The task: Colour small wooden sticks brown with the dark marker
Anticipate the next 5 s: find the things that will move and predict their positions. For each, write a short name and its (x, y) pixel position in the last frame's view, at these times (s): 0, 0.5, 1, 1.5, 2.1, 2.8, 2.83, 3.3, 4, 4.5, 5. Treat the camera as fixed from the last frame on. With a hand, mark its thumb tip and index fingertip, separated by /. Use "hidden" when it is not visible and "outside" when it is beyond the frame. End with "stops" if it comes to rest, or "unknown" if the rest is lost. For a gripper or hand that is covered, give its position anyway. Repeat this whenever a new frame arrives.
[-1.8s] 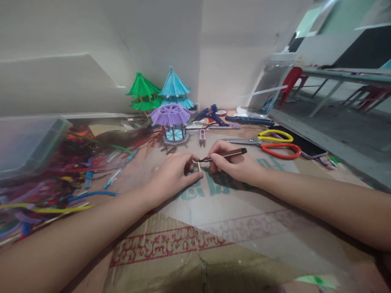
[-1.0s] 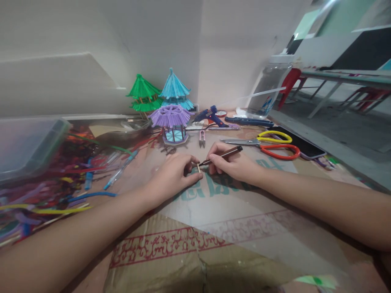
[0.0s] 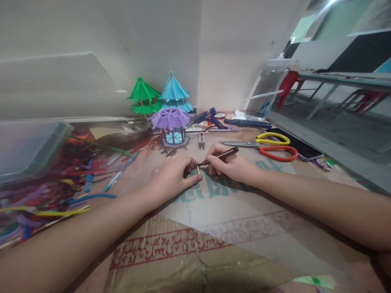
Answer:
left hand: (201, 176)/(198, 169) (201, 176)/(198, 168) (195, 166)/(198, 165) (193, 166)/(195, 165) stops

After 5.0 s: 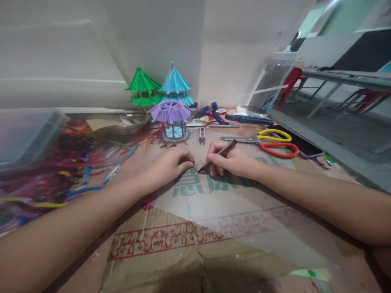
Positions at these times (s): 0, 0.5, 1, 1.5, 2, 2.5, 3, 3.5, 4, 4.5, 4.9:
left hand: (192, 163)/(192, 166) (192, 164)/(192, 166) (192, 163)/(193, 165) (192, 164)/(193, 166) (192, 163)/(193, 165) (192, 163)/(193, 165) (201, 173)/(190, 167) stops
right hand: (204, 159)/(211, 161) (203, 158)/(208, 160) (203, 157)/(209, 160) (204, 157)/(210, 160) (204, 158)/(210, 161) (204, 158)/(211, 161) (203, 158)/(209, 161) (209, 153)/(209, 155) (207, 153)/(211, 156) stops

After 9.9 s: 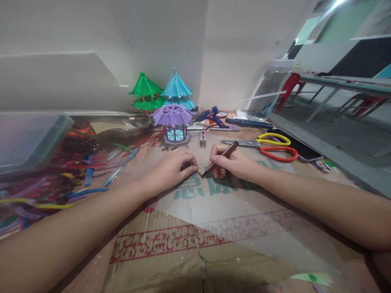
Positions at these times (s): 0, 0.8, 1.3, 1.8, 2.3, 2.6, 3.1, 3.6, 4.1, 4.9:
left hand: (197, 168)/(196, 170) (196, 168)/(195, 169) (197, 168)/(196, 170) (197, 168)/(195, 170) (197, 168)/(195, 170) (197, 168)/(195, 170) (196, 168)/(195, 170) (196, 167)/(195, 169) (197, 169)/(195, 169) (201, 174)/(198, 168)
right hand: (210, 160)/(214, 164) (206, 159)/(210, 162) (206, 159)/(211, 163) (206, 158)/(210, 162) (205, 159)/(209, 162) (206, 159)/(209, 163) (207, 159)/(211, 163) (210, 160)/(206, 158) (207, 175)/(203, 167) (209, 166)/(204, 160)

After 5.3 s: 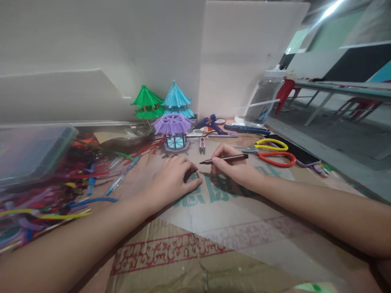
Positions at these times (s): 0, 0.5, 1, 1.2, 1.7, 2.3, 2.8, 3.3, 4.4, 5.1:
dark brown marker: (224, 160) (221, 165) stops
right hand: (211, 159)/(215, 161) (208, 168)/(210, 168) (207, 169)/(209, 169) (207, 168)/(209, 168) (207, 168)/(210, 170) (206, 168)/(209, 170) stops

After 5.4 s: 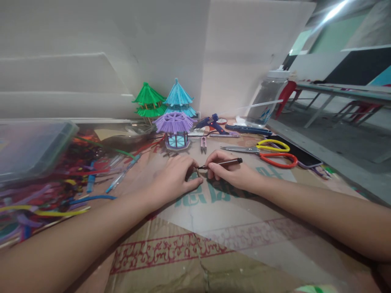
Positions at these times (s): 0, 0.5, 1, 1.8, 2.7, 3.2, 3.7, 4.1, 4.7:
left hand: (202, 178)/(196, 173) (202, 179)/(195, 173) (201, 179)/(195, 173) (200, 179)/(196, 171) (202, 180)/(195, 174) (201, 182)/(194, 186) (201, 181)/(195, 186) (200, 182)/(195, 186) (200, 181)/(198, 171)

